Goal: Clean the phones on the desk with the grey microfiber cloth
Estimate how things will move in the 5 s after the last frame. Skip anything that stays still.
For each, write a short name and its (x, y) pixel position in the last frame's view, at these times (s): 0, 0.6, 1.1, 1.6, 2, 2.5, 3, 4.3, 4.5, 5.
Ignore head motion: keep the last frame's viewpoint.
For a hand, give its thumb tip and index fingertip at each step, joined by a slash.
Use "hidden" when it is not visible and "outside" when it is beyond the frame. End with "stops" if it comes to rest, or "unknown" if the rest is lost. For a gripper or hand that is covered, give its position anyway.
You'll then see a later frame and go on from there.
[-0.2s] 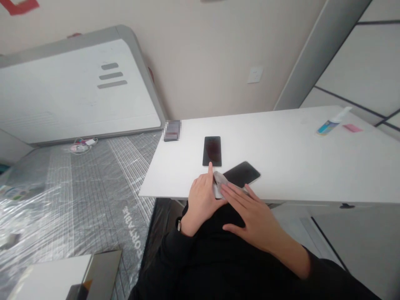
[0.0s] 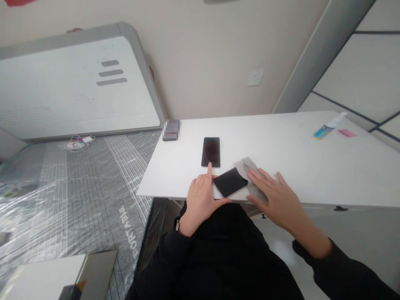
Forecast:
grey microfiber cloth: (249, 172) (247, 171) (239, 168) (233, 175) (221, 180) (232, 169) (236, 184) (236, 176) (239, 176) (225, 181)
left hand: (230, 201)/(212, 161) (230, 199)/(211, 161) (229, 200)/(211, 162) (227, 196)/(210, 161) (227, 197)/(210, 162) (230, 201)/(214, 169) (230, 200)/(216, 169) (230, 202)/(217, 176) (229, 201)/(217, 175) (228, 199)/(216, 172)
right hand: (244, 196)/(246, 170) (243, 193)/(244, 169) (229, 194)/(230, 171) (218, 204)/(223, 172) (221, 213)/(223, 178) (227, 198)/(226, 175) (254, 199)/(241, 191) (233, 172)/(229, 172) (238, 174)/(233, 174) (229, 178)/(223, 180)

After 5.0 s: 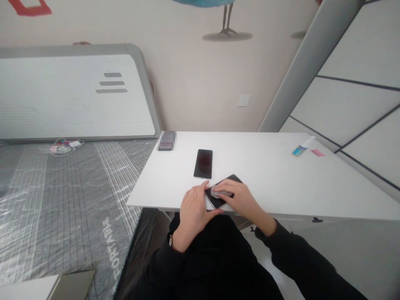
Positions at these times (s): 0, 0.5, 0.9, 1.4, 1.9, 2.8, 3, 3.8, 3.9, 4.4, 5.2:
grey microfiber cloth: (217, 192) (221, 200) (212, 197) (210, 196) (213, 191) (234, 178) (211, 194) (230, 187) (235, 176) (234, 178) (211, 191)
left hand: (219, 211)/(209, 183) (220, 209)/(207, 177) stops
right hand: (221, 189)/(215, 191) (225, 198)/(218, 201) (216, 196)/(209, 200) (213, 195)/(206, 198) (217, 190)/(210, 193) (235, 178)/(230, 180) (215, 194)/(208, 197) (235, 189)/(228, 191) (236, 177)/(229, 179) (236, 182)/(228, 183) (215, 192)/(208, 196)

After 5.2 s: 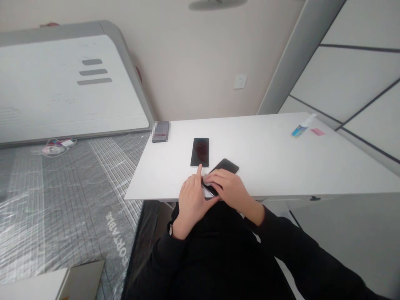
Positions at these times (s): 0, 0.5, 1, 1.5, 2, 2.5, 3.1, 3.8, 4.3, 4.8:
grey microfiber cloth: (208, 179) (216, 169) (222, 164) (227, 163) (230, 163) (233, 164) (227, 163) (224, 161) (213, 187) (221, 176)
right hand: (212, 180)/(205, 185) (218, 169)/(211, 173) (225, 165)/(217, 167) (229, 162)/(221, 165) (233, 164)/(225, 167) (236, 165)/(229, 168) (229, 166)/(221, 169) (223, 166)/(214, 169) (223, 181)/(215, 186) (228, 176)/(220, 179)

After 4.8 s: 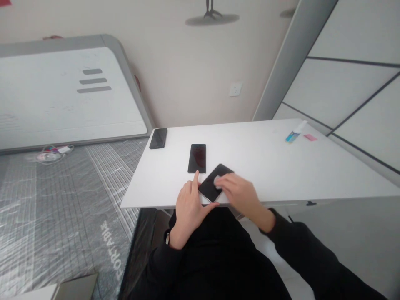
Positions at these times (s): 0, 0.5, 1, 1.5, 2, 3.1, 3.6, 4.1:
grey microfiber cloth: (218, 182) (226, 168) (206, 186) (208, 190) (222, 174) (220, 167) (220, 173) (219, 172)
left hand: (215, 200)/(198, 170) (215, 201)/(198, 171) (214, 199)/(198, 171) (213, 199)/(198, 171) (216, 201)/(198, 171) (213, 200)/(197, 172) (191, 173)/(184, 153) (159, 137)/(158, 132)
right hand: (225, 182)/(217, 185) (224, 177)/(216, 179) (214, 180)/(207, 184) (216, 184)/(209, 189) (224, 182)/(216, 185) (218, 178)/(210, 182) (224, 172)/(217, 176) (221, 173)/(216, 176)

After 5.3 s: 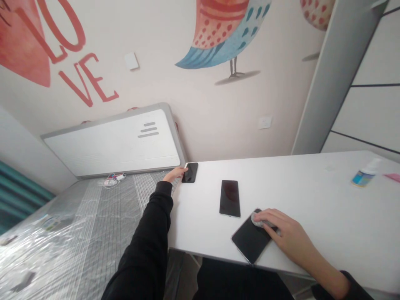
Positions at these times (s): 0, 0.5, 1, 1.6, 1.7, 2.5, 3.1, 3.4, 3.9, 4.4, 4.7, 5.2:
grey microfiber cloth: (259, 219) (259, 219) (259, 220) (259, 219) (259, 219) (259, 220) (259, 219) (259, 220) (253, 226) stops
left hand: (190, 170)/(189, 169) (190, 169)/(189, 169) (190, 176)/(189, 175) (189, 174)/(189, 173) (188, 174)/(188, 173) (193, 166)/(191, 165) (273, 282)/(239, 221) (212, 206)/(210, 192) (186, 186)/(188, 179) (184, 184)/(189, 175) (180, 185)/(188, 180) (179, 182)/(185, 172)
right hand: (263, 221)/(255, 223) (261, 221)/(255, 223) (262, 222)/(255, 223) (262, 222)/(256, 223) (262, 222)/(256, 223) (263, 221)/(255, 223) (262, 221)/(255, 221) (263, 223)/(255, 221) (259, 231)/(252, 236) stops

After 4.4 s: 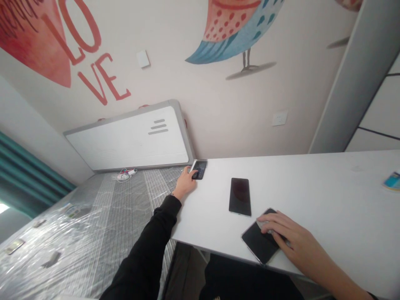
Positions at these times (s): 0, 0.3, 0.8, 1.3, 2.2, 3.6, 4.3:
grey microfiber cloth: (264, 225) (264, 225) (263, 224) (264, 225) (265, 224) (311, 213) (311, 221)
black phone with silver edge: (264, 237) (264, 237) (264, 237) (264, 237) (264, 237) (265, 236) (237, 190)
left hand: (192, 180)/(197, 171) (188, 180)/(196, 176) (187, 178)/(193, 168) (185, 181)/(195, 175) (248, 241)/(234, 208) (257, 255)/(248, 213) (239, 199)/(227, 180)
right hand: (271, 230)/(264, 235) (271, 229)/(264, 235) (272, 229)/(264, 235) (272, 229)/(265, 235) (272, 227)/(260, 225) (320, 217)/(302, 211) (313, 225)/(299, 212)

